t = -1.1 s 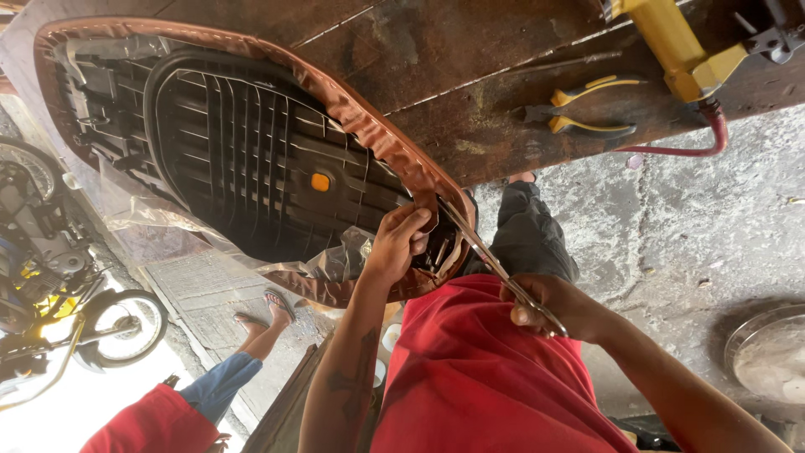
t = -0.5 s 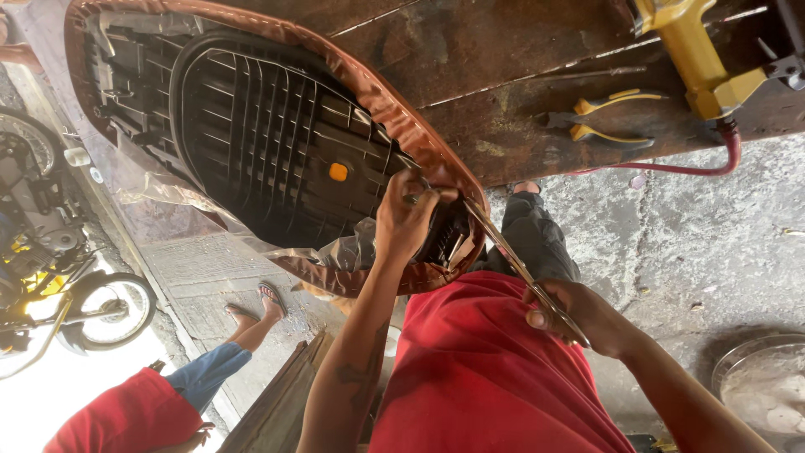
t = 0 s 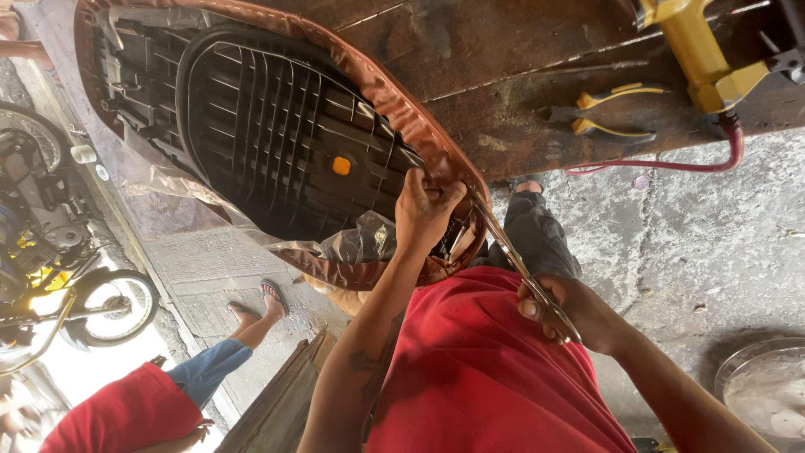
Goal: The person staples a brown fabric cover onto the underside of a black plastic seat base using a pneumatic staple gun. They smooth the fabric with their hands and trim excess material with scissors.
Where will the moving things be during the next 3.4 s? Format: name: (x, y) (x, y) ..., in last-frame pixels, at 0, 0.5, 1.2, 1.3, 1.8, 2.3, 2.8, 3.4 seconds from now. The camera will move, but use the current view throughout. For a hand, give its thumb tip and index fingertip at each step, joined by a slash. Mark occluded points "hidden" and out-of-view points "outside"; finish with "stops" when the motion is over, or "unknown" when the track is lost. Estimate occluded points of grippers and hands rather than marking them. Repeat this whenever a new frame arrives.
metal scissors: (518, 263) (520, 265) (494, 232) (493, 229) (497, 220) (490, 207) (495, 196) (484, 175)
left hand: (463, 186)/(434, 182) (464, 182)/(437, 176) (449, 180)/(436, 164) (451, 179)/(437, 163) (453, 180)/(440, 163) (454, 176)/(452, 171) (445, 187)/(446, 172) (457, 192)/(457, 177)
right hand: (521, 299)/(522, 301) (525, 300)/(522, 300) (498, 260)/(494, 259) (497, 262)/(494, 258) (495, 272)/(508, 258) (481, 245)/(495, 239) (492, 235)/(501, 229) (477, 219)/(501, 218)

